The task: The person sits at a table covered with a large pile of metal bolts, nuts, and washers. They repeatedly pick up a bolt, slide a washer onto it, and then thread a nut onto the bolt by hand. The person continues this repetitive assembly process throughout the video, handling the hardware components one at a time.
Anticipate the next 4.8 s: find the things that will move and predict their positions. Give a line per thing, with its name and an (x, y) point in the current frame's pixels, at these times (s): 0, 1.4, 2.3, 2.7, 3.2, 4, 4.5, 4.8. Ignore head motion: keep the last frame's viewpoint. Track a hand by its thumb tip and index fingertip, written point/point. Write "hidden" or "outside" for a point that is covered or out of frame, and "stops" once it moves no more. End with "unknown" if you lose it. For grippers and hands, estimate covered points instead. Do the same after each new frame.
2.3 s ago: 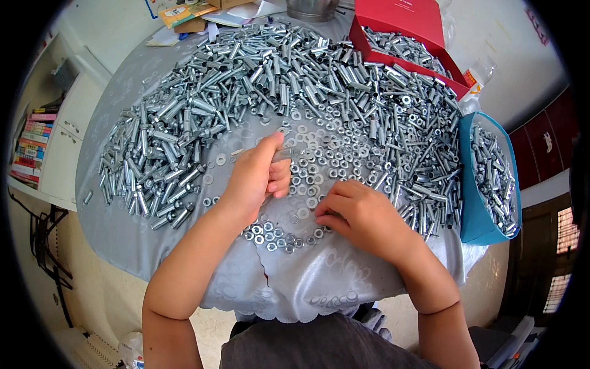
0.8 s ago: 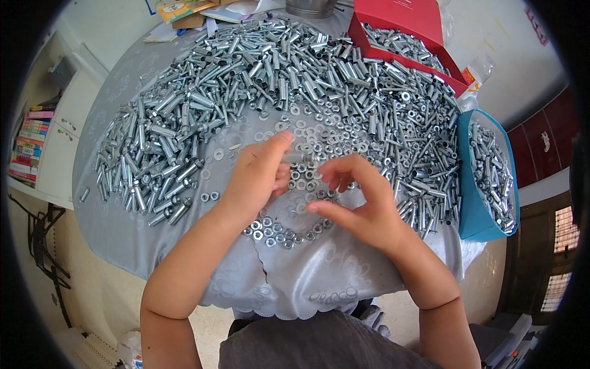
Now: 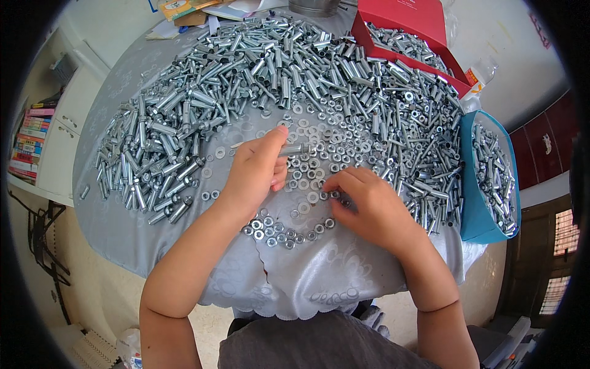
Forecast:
steel bolt with sleeve fitted: (295, 149) (315, 174) (322, 190) (322, 192) (322, 192) (321, 191) (324, 197) (324, 196)
steel hex nut: (335, 194) (336, 181) (340, 196) (339, 195) (338, 195) (336, 198) stops
left hand: (283, 128)/(284, 148) (303, 147)/(298, 186) (316, 162)/(293, 191) stops
right hand: (336, 205)/(335, 191) (335, 196)/(340, 169) (328, 207)/(342, 190) (329, 208)/(337, 187) (330, 211)/(333, 187) (329, 209)/(338, 191) (331, 216)/(338, 199) (330, 216)/(339, 203)

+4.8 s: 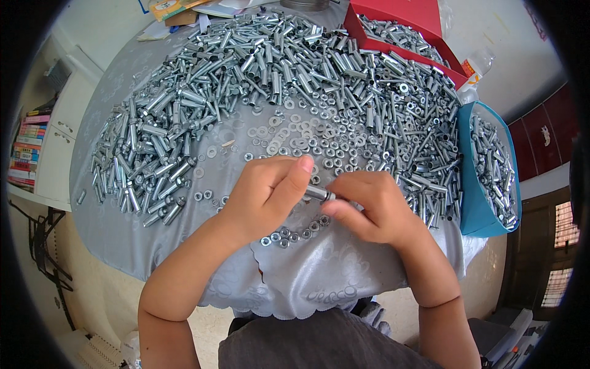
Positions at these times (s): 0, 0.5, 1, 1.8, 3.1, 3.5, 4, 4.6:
long steel bolt: hidden hidden hidden hidden (374, 174) (368, 189) (367, 196) (296, 174)
left hand: (309, 162)/(287, 190) (311, 165)/(288, 194) (316, 181)/(296, 192) (139, 95)/(157, 100) (359, 222)/(368, 191) (346, 205)/(355, 198) (347, 205)/(354, 194) (292, 138)/(279, 130)
right hand: (324, 213)/(334, 200) (322, 215)/(330, 203) (318, 220)/(331, 210) (353, 159)/(352, 155) (434, 137)/(432, 128) (421, 149)/(421, 133) (427, 152)/(429, 141) (424, 145)/(425, 132)

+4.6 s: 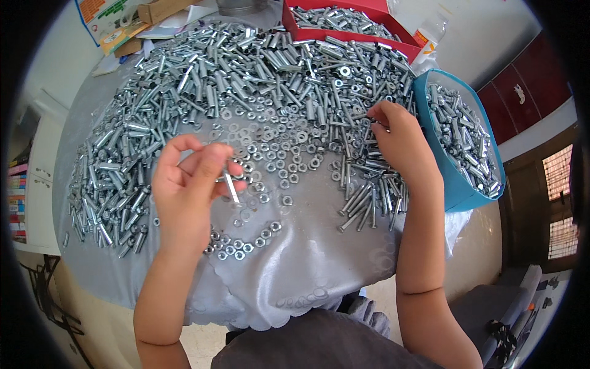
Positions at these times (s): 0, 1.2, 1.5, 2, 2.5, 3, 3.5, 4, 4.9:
long steel bolt: (230, 186) (248, 178) (250, 176) (230, 177) (234, 183) (217, 173) (234, 176) (248, 176) (251, 176)
steel sleeve tube: hidden (273, 179) (275, 169) (275, 164) (275, 162) (287, 148) (278, 174) (276, 174) hidden
left hand: (218, 152)/(207, 146) (240, 173)/(239, 166) (246, 177)/(240, 165) (249, 177)/(238, 159) (249, 175)/(249, 165) (234, 165)/(226, 160) (250, 173)/(237, 168) (245, 169)/(252, 156) (251, 169)/(261, 184)
right hand: (377, 126)/(377, 112) (287, 183)/(282, 161) (292, 172)/(288, 148) (288, 172)/(287, 140) (285, 162)/(275, 139) (296, 142)/(286, 125) (274, 187)/(270, 156) (275, 186)/(269, 165) (275, 178)/(269, 163)

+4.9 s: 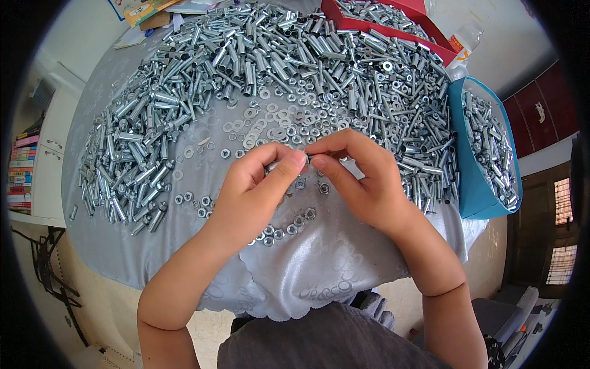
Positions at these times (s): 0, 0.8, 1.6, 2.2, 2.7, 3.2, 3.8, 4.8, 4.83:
long steel bolt: (293, 160) (269, 133) (298, 156) (297, 155) (222, 107) (216, 102) (231, 107) (287, 151) (287, 151)
steel sleeve tube: hidden (261, 135) (294, 156) (295, 155) (219, 109) (213, 105) (227, 109) (284, 151) (284, 151)
flat steel washer: hidden (277, 174) (312, 155) (309, 155) hidden hidden hidden (299, 150) (299, 150)
left hand: (296, 152)/(302, 169) (234, 113)/(233, 167) (276, 131)/(264, 175) (277, 131)/(270, 174) (206, 100)/(206, 139) (204, 100)/(205, 134) (216, 102)/(215, 138) (278, 129)/(253, 168) (278, 129)/(253, 168)
right hand: (319, 164)/(315, 148) (299, 198)/(289, 182) (319, 160)/(324, 145) (317, 163)/(317, 148) (317, 160)/(312, 146) (276, 227)/(255, 205) (286, 211)/(269, 195) (315, 155)/(315, 145) (316, 155)/(315, 145)

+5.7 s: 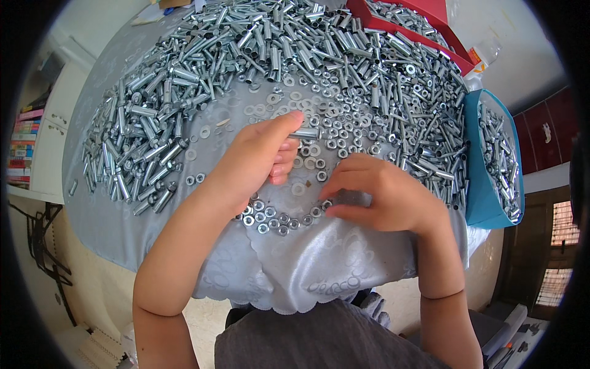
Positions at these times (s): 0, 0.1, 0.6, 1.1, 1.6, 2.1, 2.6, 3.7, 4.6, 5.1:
long steel bolt: (311, 134) (310, 134) (308, 134) (316, 142) (320, 144) (329, 147) (338, 160) (344, 172) (336, 164) hidden
steel sleeve tube: (306, 133) (305, 133) (304, 133) (312, 140) (317, 144) (329, 147) (340, 160) (346, 172) (337, 164) hidden
flat steel washer: (319, 134) (319, 134) (317, 135) (326, 143) (332, 146) (344, 149) (353, 162) (359, 177) (351, 167) hidden
small spring washer: (321, 134) (321, 134) (319, 135) (331, 144) (335, 147) (345, 149) (355, 162) hidden hidden hidden
steel hex nut: (326, 205) (326, 205) (328, 201) (347, 149) (345, 149) (353, 149) (362, 164) (364, 178) (356, 169) (357, 171)
left hand: (302, 114)/(276, 149) (301, 113)/(276, 149) (300, 114)/(274, 148) (307, 116)/(283, 152) (308, 114)/(288, 157) (314, 127)/(306, 164) (333, 151)/(312, 168) (336, 153)/(336, 176) (327, 146)/(330, 168) unknown
right hand: (339, 210)/(332, 195) (339, 215)/(331, 200) (337, 210)/(332, 199) (351, 162)/(355, 140) (343, 165)/(345, 138) (346, 159)/(350, 144) (363, 146)/(360, 190) (348, 203)/(362, 176) (342, 185)/(358, 163) (342, 187)/(356, 160)

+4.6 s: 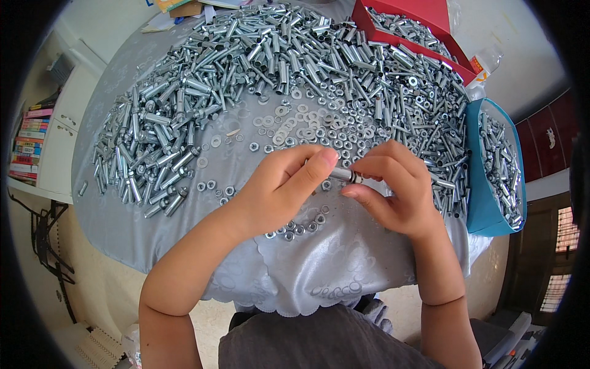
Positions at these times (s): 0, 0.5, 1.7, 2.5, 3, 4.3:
right hand: (345, 194)/(360, 173) (345, 195)/(358, 170) (357, 175)/(359, 194) (432, 108)/(416, 108) (402, 158)/(452, 105) (397, 141)/(425, 122)

